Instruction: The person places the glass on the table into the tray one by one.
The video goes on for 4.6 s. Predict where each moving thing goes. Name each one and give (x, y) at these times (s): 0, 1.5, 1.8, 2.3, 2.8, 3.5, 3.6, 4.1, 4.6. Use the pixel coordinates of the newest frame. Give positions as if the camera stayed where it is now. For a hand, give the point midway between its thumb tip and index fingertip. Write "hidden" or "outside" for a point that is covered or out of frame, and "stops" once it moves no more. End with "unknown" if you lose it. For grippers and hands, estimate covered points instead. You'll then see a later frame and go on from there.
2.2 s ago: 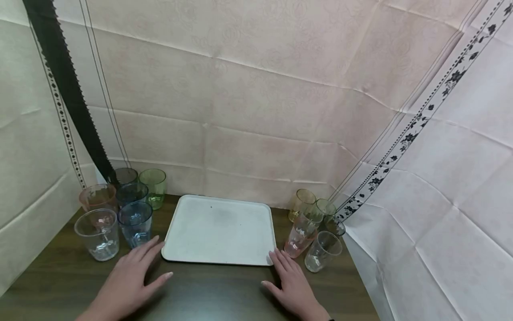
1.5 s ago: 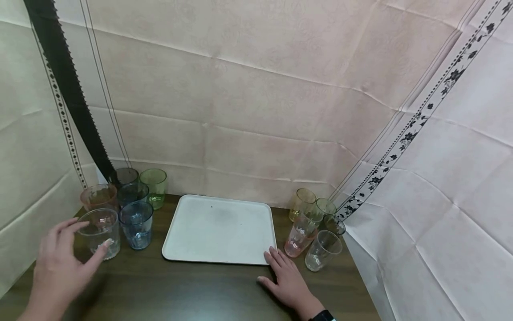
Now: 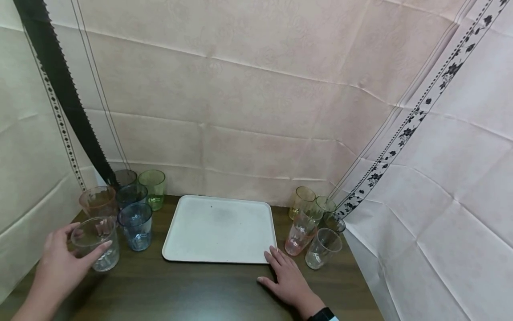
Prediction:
wide clear glass: (98, 243) (155, 252) (168, 239) (182, 217) (186, 199) (190, 191) stops
left hand: (90, 233) (154, 242) (167, 229) (179, 206) (183, 188) (188, 178) stops

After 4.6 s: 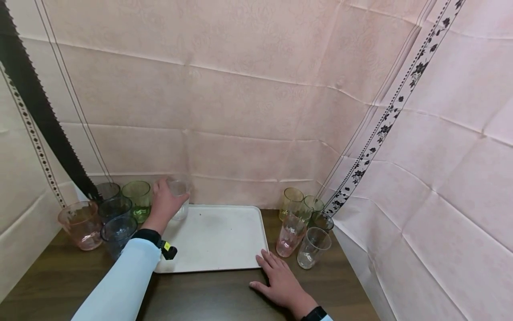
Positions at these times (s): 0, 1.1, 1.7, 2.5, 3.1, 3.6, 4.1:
blue glass: (117, 235) (117, 235) (117, 235) (121, 240) (121, 240) (120, 242) (129, 237)
left hand: (176, 185) (164, 236) (111, 261) (116, 234) (115, 233) (114, 233) (122, 230)

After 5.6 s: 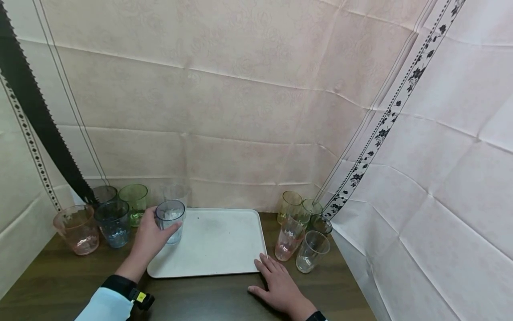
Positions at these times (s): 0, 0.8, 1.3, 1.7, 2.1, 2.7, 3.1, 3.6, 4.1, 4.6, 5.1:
wide pink glass: (78, 230) (78, 230) (78, 230) (78, 230) (78, 230) (78, 230) (78, 228) (78, 229) (72, 238) (79, 248) (107, 245)
left hand: (167, 214) (168, 214) (163, 222) (147, 235) (108, 247) (65, 242) (73, 228) (76, 229) (74, 238) (78, 244) (108, 242)

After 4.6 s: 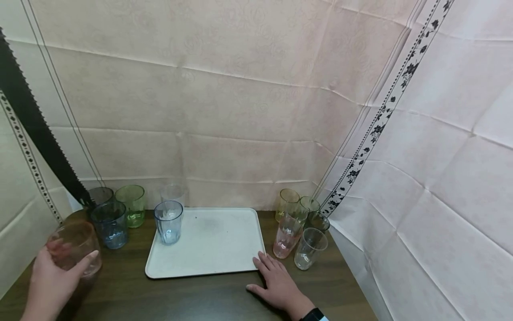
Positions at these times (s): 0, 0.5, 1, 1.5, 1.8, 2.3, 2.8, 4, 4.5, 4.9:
wide pink glass: (75, 250) (104, 247) (144, 246) (160, 246) stops
left hand: (75, 246) (105, 244) (145, 241) (162, 244) (162, 246) (161, 246) (159, 248) (159, 256) stops

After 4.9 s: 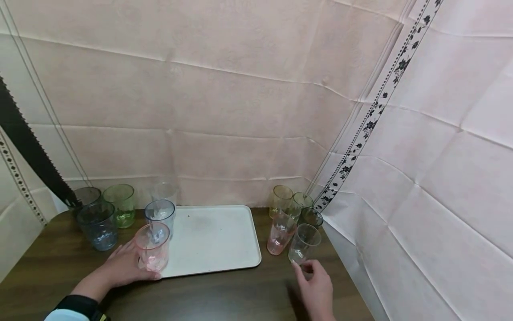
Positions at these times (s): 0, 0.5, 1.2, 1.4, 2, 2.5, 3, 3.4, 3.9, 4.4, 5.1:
narrow clear glass: (304, 243) (304, 245) (305, 247) (305, 249) (287, 255) (263, 254) (235, 243) (220, 238) (201, 223) (191, 209) (188, 205)
right hand: (296, 263) (310, 237) (307, 237) (306, 239) (288, 245) (263, 242) (234, 232) (219, 226) (200, 210) (191, 197) (188, 193)

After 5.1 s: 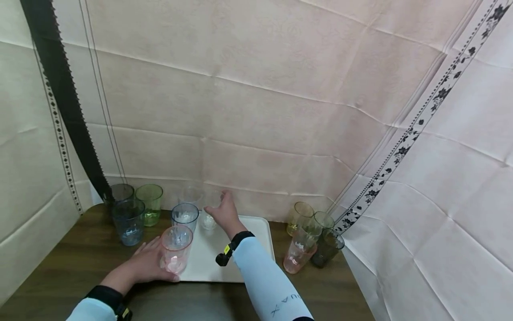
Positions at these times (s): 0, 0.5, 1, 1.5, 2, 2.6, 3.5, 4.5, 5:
narrow smoky gray glass: (328, 249) (328, 249) (328, 249) (328, 249) (328, 249) (328, 249) (328, 249) (329, 253) (333, 263)
right hand: (212, 198) (211, 197) (213, 198) (230, 222) (254, 258) (290, 274) (336, 253) (333, 242) (335, 251)

